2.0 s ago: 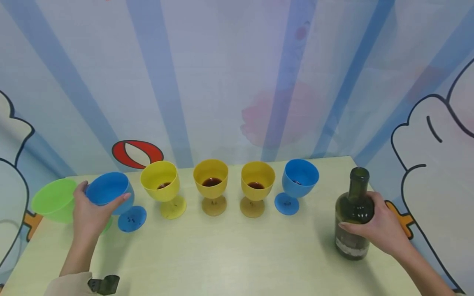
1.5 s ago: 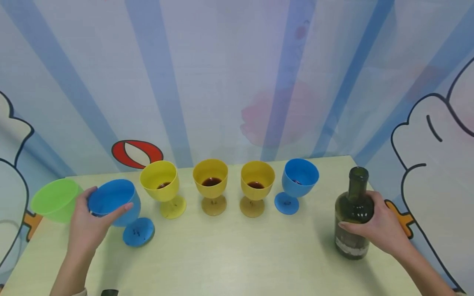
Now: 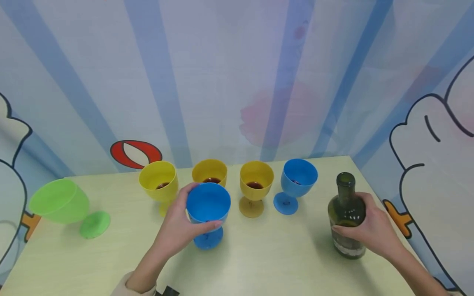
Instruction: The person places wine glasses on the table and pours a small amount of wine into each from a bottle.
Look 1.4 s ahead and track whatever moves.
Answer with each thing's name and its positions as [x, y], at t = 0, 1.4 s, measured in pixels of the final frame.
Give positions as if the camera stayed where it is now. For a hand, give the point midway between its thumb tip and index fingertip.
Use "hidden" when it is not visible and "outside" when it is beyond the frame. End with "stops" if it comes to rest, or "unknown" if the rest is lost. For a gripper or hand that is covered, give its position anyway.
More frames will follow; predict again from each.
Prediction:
blue plastic goblet: [208, 214] [242, 221]
dark green wine bottle: [347, 217] [334, 217]
left hand: [211, 196] [244, 205]
right hand: [335, 206] [313, 213]

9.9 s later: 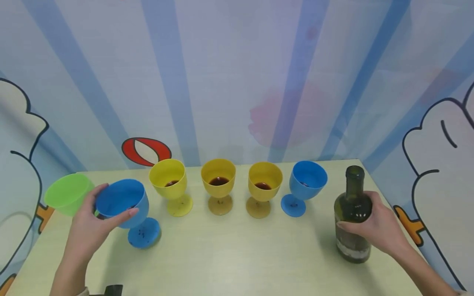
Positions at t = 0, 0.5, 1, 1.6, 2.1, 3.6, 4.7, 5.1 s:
blue plastic goblet: [127, 210] [126, 192] [127, 187] stops
green plastic goblet: [72, 197] [72, 197] [72, 197] [72, 197] [72, 197] [82, 209] [147, 221] [178, 221]
left hand: [128, 191] [125, 173] [126, 169] [122, 167] [73, 178] [77, 193] [149, 201] [181, 202]

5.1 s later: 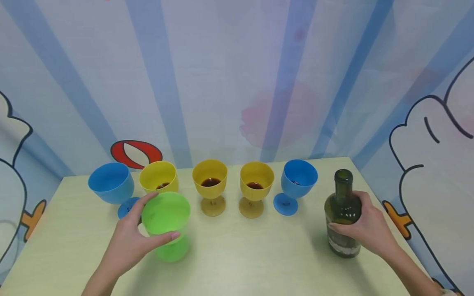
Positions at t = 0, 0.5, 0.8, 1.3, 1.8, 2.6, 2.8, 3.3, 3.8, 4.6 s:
green plastic goblet: [167, 223] [194, 220] [204, 220] [213, 221] [222, 223] [243, 229] [246, 230] stops
dark green wine bottle: [343, 215] [339, 214] [340, 214] [336, 215] [331, 217] [330, 217] [331, 215] [334, 211] [338, 207] [342, 203]
left hand: [172, 204] [198, 203] [208, 204] [217, 205] [224, 207] [247, 216] stops
right hand: [331, 204] [327, 204] [328, 203] [323, 205] [318, 209] [307, 214] [307, 213] [306, 211] [309, 202] [311, 199]

